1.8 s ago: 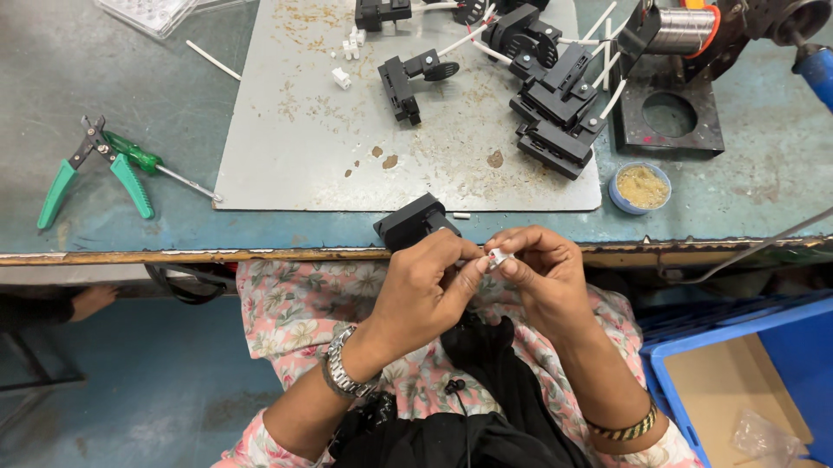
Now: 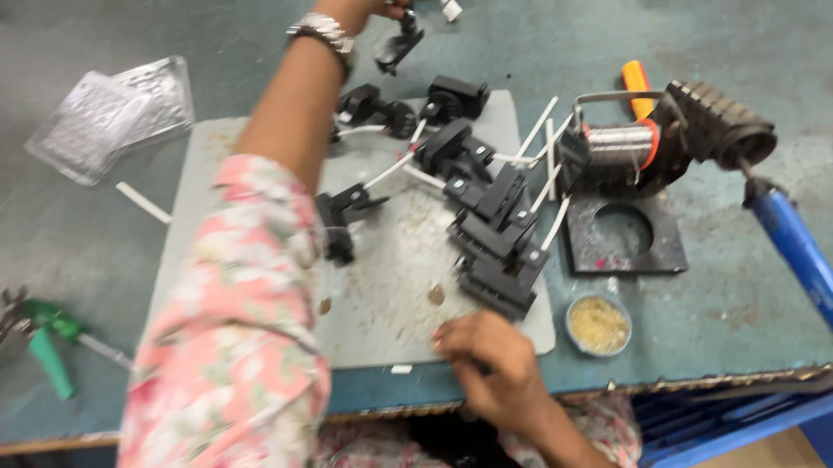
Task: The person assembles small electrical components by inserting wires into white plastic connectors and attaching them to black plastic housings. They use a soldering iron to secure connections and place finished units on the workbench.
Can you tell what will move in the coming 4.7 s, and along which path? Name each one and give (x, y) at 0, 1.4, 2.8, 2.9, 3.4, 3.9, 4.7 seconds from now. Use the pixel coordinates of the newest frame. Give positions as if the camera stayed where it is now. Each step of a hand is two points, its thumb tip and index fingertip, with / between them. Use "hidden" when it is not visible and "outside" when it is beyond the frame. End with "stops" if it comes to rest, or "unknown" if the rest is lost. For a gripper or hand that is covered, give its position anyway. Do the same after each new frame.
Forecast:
black plastic housing with white cable: (371, 107) (325, 106) (303, 349) (306, 347) (322, 333) (302, 336) (241, 362)
left hand: (371, 9)/(359, 28) (271, 110)/(279, 97) (386, 407)/(387, 397) (384, 411)/(384, 396) (380, 401)/(384, 398) (348, 396)/(357, 385) (308, 420)/(313, 416)
right hand: (455, 355)/(447, 345) (456, 327)/(452, 322) (418, 378)/(420, 373) (420, 367)/(422, 364) (419, 382)/(417, 354) (377, 388)/(382, 389) (283, 231)/(275, 214)

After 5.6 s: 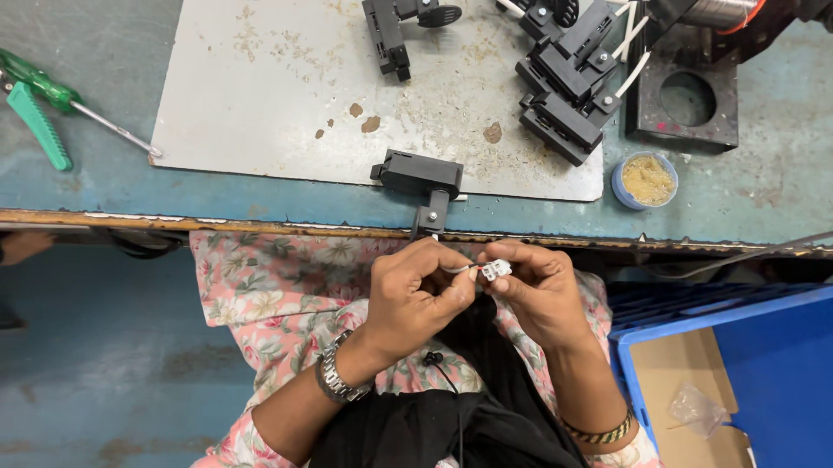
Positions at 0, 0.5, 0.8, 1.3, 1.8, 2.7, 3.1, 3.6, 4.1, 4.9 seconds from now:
black plastic housing with white cable: (423, 177) (422, 177) (420, 178) (422, 172) (421, 172) (414, 175) (402, 173) (397, 172) (393, 171) outside
left hand: (468, 274)/(463, 267) (465, 275)/(460, 269) (472, 276)/(463, 270) (475, 269)/(475, 257) (478, 272)/(471, 277) (474, 288)/(464, 284) (473, 276)/(470, 270) (467, 270)/(465, 271) (473, 263)/(470, 259) (371, 171)/(359, 144)
right hand: (498, 285)/(496, 251) (483, 280)/(490, 257) (482, 278)/(507, 251) (495, 278)/(506, 256) (503, 273)/(506, 257) (483, 282)/(496, 274) (491, 273)/(502, 250) (483, 272)/(502, 264) (478, 270)/(484, 256) unknown

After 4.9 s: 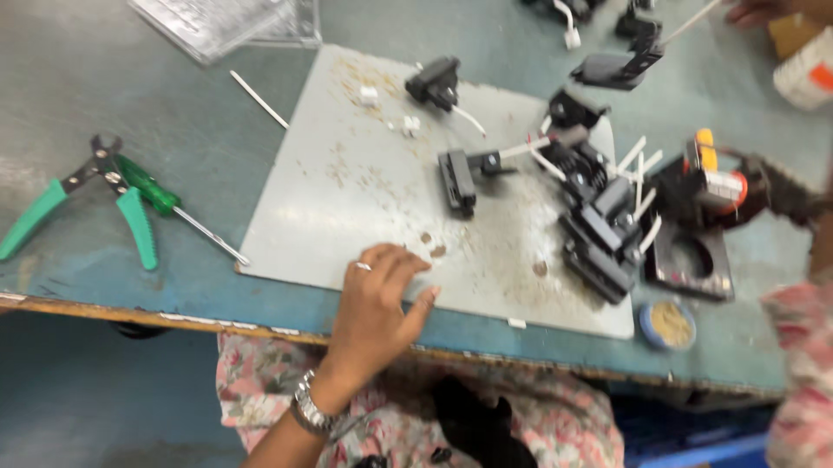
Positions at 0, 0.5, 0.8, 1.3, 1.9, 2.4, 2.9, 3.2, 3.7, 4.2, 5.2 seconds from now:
black plastic housing with white cable: (568, 115) (632, 22) (632, 22) hidden hidden hidden hidden hidden hidden hidden hidden
black plastic housing with white cable: (433, 82) (433, 82) (433, 82) (433, 82) (413, 141) (406, 295) (411, 293) (416, 286) (380, 353) (379, 315) (346, 282)
black plastic housing with white cable: (574, 110) (574, 110) (562, 127) (538, 153) stops
small white plastic connector: (411, 126) (411, 126) (411, 126) (411, 126) (411, 126) (411, 126) (411, 126) (411, 126) (411, 126) (411, 126) (409, 163)
left hand: (432, 294)/(424, 270) (438, 295)/(426, 278) (437, 292)/(424, 275) (437, 289)/(426, 279) (450, 294)/(440, 262) (483, 313)/(491, 293) (496, 328)/(498, 303) (477, 330)/(482, 325) (503, 364)/(505, 335) (484, 353)/(481, 343) (459, 325)/(458, 318)

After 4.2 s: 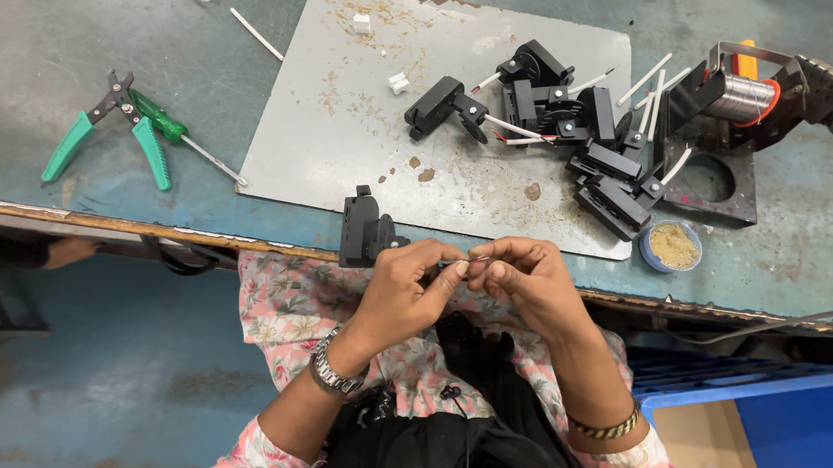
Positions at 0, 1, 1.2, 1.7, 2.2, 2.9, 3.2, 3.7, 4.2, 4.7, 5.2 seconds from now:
black plastic housing with white cable: (363, 230) (335, 200) (338, 196) (404, 202) (418, 229) (415, 233) (415, 233) (412, 231) (413, 227) stops
small white plastic connector: (398, 82) (404, 92) (449, 115) (590, 185) (541, 294) (523, 299) (523, 296) (522, 296) (521, 294) (521, 284) (517, 288)
left hand: (464, 266)/(463, 259) (443, 243)/(444, 238) (449, 243)/(445, 234) (512, 256)/(507, 245) (496, 294)/(492, 289) (492, 307)/(490, 300) (497, 304)/(494, 300) (500, 300)/(499, 295) (498, 299)/(498, 292) (503, 293)/(505, 282) (502, 293)/(497, 287)
right hand: (492, 267)/(477, 255) (412, 93)/(403, 76) (404, 81)/(392, 63) (602, 193)/(607, 169) (537, 302)/(543, 279) (518, 310)/(532, 284) (512, 307)/(539, 284) (513, 305)/(528, 280) (512, 303)/(526, 287) (516, 294)/(524, 277) (519, 295)/(525, 284)

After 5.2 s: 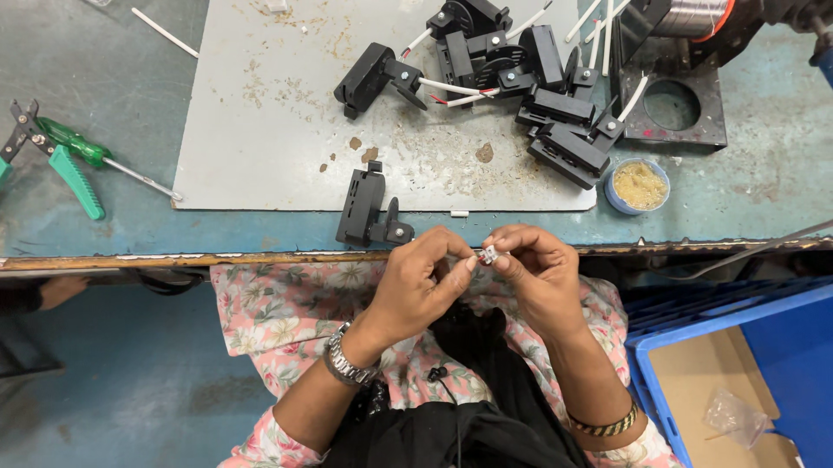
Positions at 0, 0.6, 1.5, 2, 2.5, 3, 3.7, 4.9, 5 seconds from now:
black plastic housing with white cable: (364, 207) (366, 205) (359, 205) (360, 206) (382, 179) (373, 182) (369, 165) outside hidden
small white plastic connector: (488, 255) (493, 256) (487, 247) (488, 245) (517, 208) (511, 196) (512, 166) hidden hidden
left hand: (471, 263)/(466, 258) (470, 271)/(467, 261) (460, 260)/(459, 253) (465, 259)/(465, 254) (478, 231)/(474, 220) (469, 225)/(470, 203) (454, 199)/(449, 184) outside outside
right hand: (495, 262)/(500, 249) (491, 267)/(508, 249) (488, 254)/(495, 230) (488, 250)/(494, 232) (516, 213)/(534, 207) (514, 199)/(518, 189) (503, 173)/(513, 160) (467, 250)/(468, 233) (479, 243)/(480, 226)

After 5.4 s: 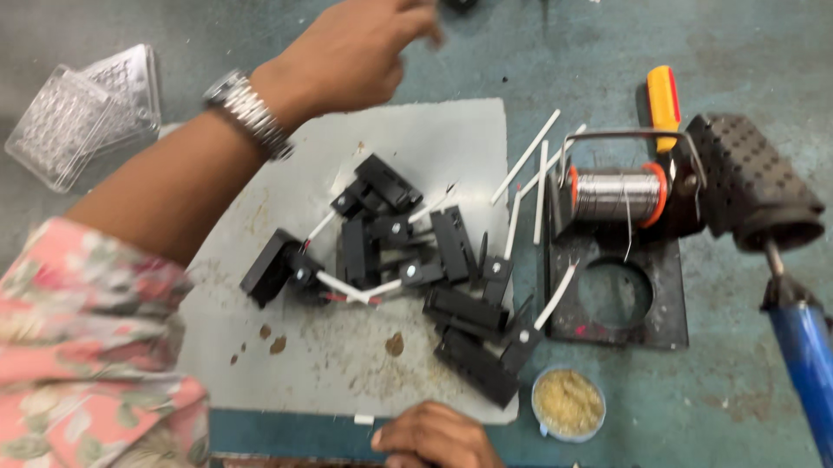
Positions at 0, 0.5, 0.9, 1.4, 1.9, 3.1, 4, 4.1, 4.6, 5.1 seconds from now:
black plastic housing with white cable: (380, 186) (385, 178) (199, 188) (234, 373) (264, 355) (215, 358) (225, 336) (226, 333) (208, 341) (241, 411)
small white plastic connector: (199, 174) (199, 174) (199, 174) (199, 174) (199, 174) (199, 174) (199, 174) (199, 174) (297, 286) (418, 422)
left hand: (399, 57)/(426, 42) (366, 180)/(364, 149) (245, 200)/(247, 190) (295, 381)/(284, 365) outside/(275, 467) (294, 397)/(296, 389) (315, 380)/(311, 380) (315, 380)/(311, 378) (302, 382)/(300, 382) (330, 460)/(327, 456)
right hand: (391, 453)/(387, 437) (411, 418)/(402, 405) (433, 372)/(426, 360) (344, 443)/(352, 416) (374, 379)/(379, 374) (343, 359)/(351, 356) (248, 163)/(233, 138) (249, 159)/(214, 142) (264, 242)/(242, 231) (432, 425)/(423, 393)

